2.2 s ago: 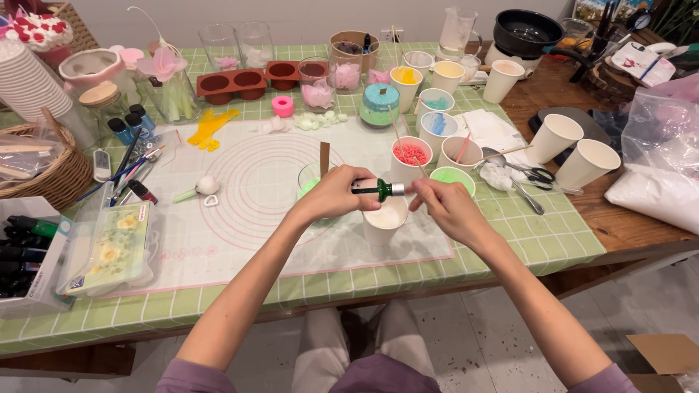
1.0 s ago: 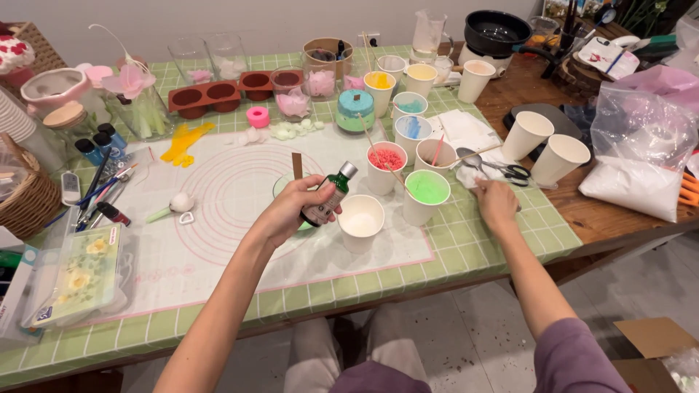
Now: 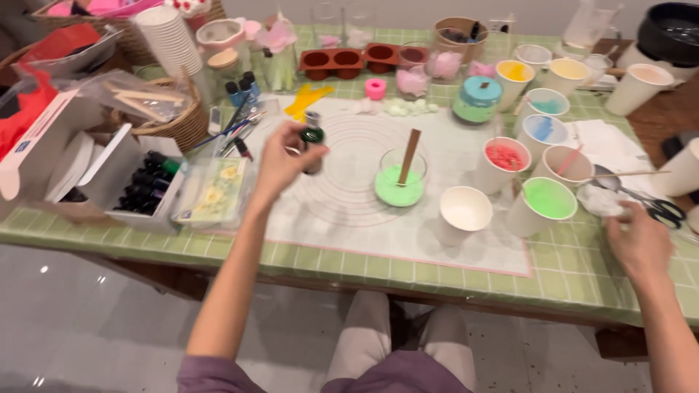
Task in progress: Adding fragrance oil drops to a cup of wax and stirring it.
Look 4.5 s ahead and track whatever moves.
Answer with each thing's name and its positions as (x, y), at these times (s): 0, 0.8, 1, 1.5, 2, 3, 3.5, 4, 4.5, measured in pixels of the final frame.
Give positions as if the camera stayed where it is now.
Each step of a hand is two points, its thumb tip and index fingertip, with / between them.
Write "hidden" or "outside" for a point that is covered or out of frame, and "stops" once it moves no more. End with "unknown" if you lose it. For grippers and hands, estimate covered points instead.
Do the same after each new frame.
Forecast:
green fragrance oil bottle with silver cap: (312, 142) (263, 128) (262, 136) stops
crumpled white tissue: (600, 200) (600, 200) (600, 200) (600, 200) (600, 200) (583, 202) (597, 202) (594, 204) (590, 205)
thin wooden stirring stick: (517, 186) (517, 186) (517, 186) (517, 186) (537, 168) (514, 177) (514, 193) (512, 191) (533, 182)
left hand: (326, 152)/(313, 134) (280, 138)/(247, 120) (282, 130)/(235, 101) (491, 177)/(487, 151) (526, 132)/(525, 148) (467, 168)/(477, 185) (479, 174)/(483, 195) (480, 166)/(483, 188) (532, 139)/(520, 129)
right hand: (613, 216)/(621, 211) (447, 254)/(497, 214) (452, 256)/(495, 216) (490, 245)/(517, 227) (505, 216)/(550, 197) (587, 210)/(593, 206) (591, 210)/(601, 210) (605, 211)/(603, 201) (607, 209)/(600, 204)

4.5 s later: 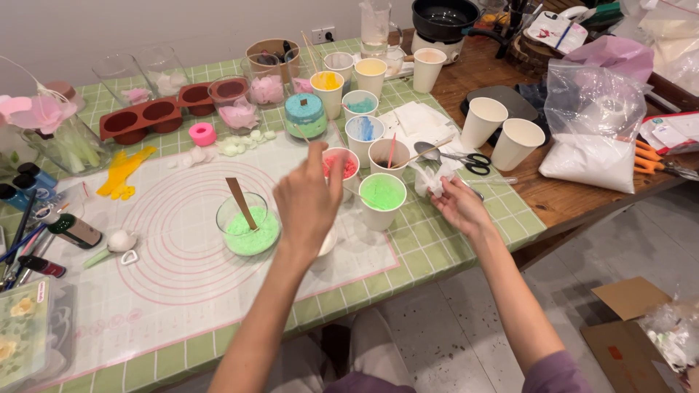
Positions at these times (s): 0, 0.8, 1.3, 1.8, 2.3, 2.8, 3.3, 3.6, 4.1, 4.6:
crumpled white tissue: (433, 179) (427, 183) (441, 184) (442, 188) (433, 197) (456, 196) (456, 210) (440, 211) (445, 204) (450, 204)
pink plastic stirrer: hidden hidden (350, 103) (349, 102) (348, 101) (393, 151) (451, 217) (449, 218) (449, 222) (458, 209)
left hand: (342, 155)/(330, 148) (343, 105)/(340, 104) (334, 96)/(330, 89) (340, 103)/(333, 97) (336, 94)/(325, 93) (416, 135)/(420, 146) (444, 237)/(451, 245) (443, 237)/(447, 252) (447, 237)/(446, 254) (445, 230)/(441, 255)
right hand: (445, 179)/(439, 175) (439, 191)/(436, 179) (452, 189)/(446, 180) (455, 194)/(450, 183) (435, 200)/(440, 184) (475, 199)/(466, 193) (492, 206)/(476, 201) (459, 207)/(450, 194) (460, 200)/(460, 190) (465, 200)/(476, 187)

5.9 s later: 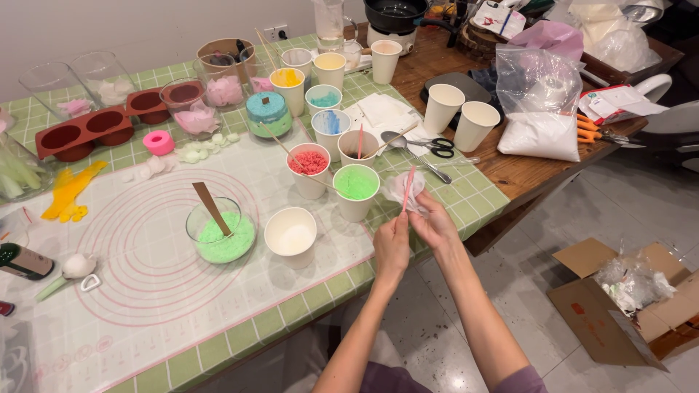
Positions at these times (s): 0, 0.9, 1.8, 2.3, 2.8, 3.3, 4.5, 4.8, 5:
crumpled white tissue: (403, 190) (404, 195) (432, 183) (420, 193) (431, 189) (404, 194) (413, 197) (413, 197) (416, 185)
pink plastic stirrer: (407, 193) (410, 196) (410, 196) (416, 198) (398, 204) (336, 228) (474, 198) (446, 189) (438, 183)
left hand: (402, 213)/(405, 232) (405, 215)/(403, 227) (404, 227)/(400, 243) (407, 221)/(399, 245) (374, 222)/(365, 248) (295, 254)/(288, 295) (397, 221)/(392, 209) (392, 216)/(392, 207) (411, 203)/(412, 198)
right hand: (419, 191)/(411, 177) (416, 190)/(406, 182) (441, 177)/(429, 176) (427, 184)/(418, 176) (433, 183)/(424, 179) (407, 189)/(416, 166) (464, 203)/(457, 199) (437, 198)/(433, 196) (427, 198)/(423, 197)

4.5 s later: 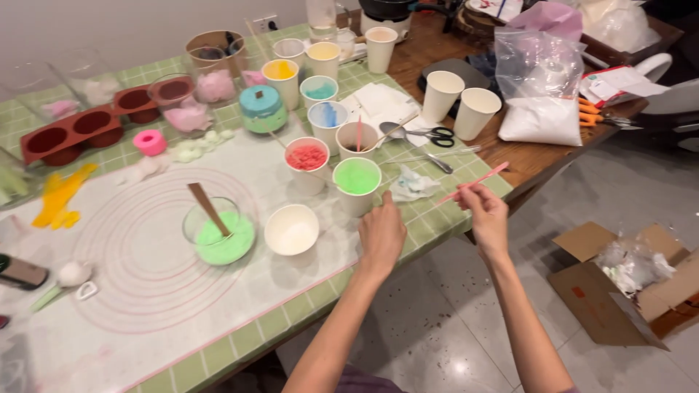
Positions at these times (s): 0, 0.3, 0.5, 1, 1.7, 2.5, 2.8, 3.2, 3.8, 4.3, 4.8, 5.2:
paper cup of white wax: (293, 235) (293, 235) (293, 235) (293, 235) (293, 235) (293, 235) (293, 235) (286, 239) (181, 306) (189, 300) (192, 293) (182, 295)
pink plastic stirrer: (474, 183) (445, 176) (437, 169) (438, 167) (437, 170) (447, 189) (342, 223) (163, 314) (103, 329) (170, 298) (169, 307) (166, 309)
left hand: (398, 209)/(393, 198) (392, 204)/(392, 196) (411, 190)/(412, 185) (423, 195)/(418, 193) (425, 193)/(419, 194) (397, 207)/(416, 209) (326, 260)/(325, 252) (131, 336)/(138, 317) (77, 335)/(78, 333) (160, 300)/(159, 292) (168, 294)/(157, 299) (162, 303)/(145, 307)
right hand: (464, 188)/(457, 185) (437, 184)/(432, 183) (427, 184)/(423, 184) (430, 182)/(426, 179) (431, 183)/(430, 182) (442, 202)/(432, 201) (357, 238)/(358, 222) (281, 264)/(295, 220) (191, 332)/(186, 273) (189, 327)/(186, 273) (192, 323)/(189, 271) (186, 325)/(181, 275)

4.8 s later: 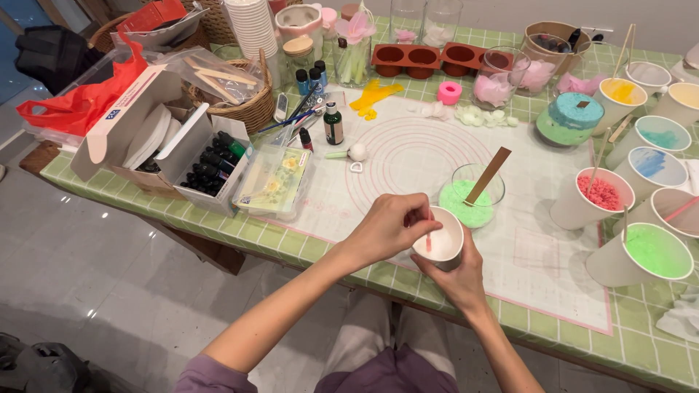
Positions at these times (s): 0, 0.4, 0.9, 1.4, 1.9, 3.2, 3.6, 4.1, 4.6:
paper cup of white wax: (440, 239) (435, 234) (391, 215) (441, 234) (451, 244) stops
left hand: (436, 228)/(423, 224) (431, 232)/(418, 224) (385, 210)/(369, 206) (427, 226)/(412, 224) (447, 241)/(438, 235) (444, 235)/(433, 233) (446, 236)/(437, 232) (447, 231)/(436, 229) (447, 242)/(436, 235)
right hand: (414, 257)/(440, 219) (412, 255)/(433, 217) (378, 245)/(392, 196) (418, 255)/(443, 212) (426, 262)/(455, 220) stops

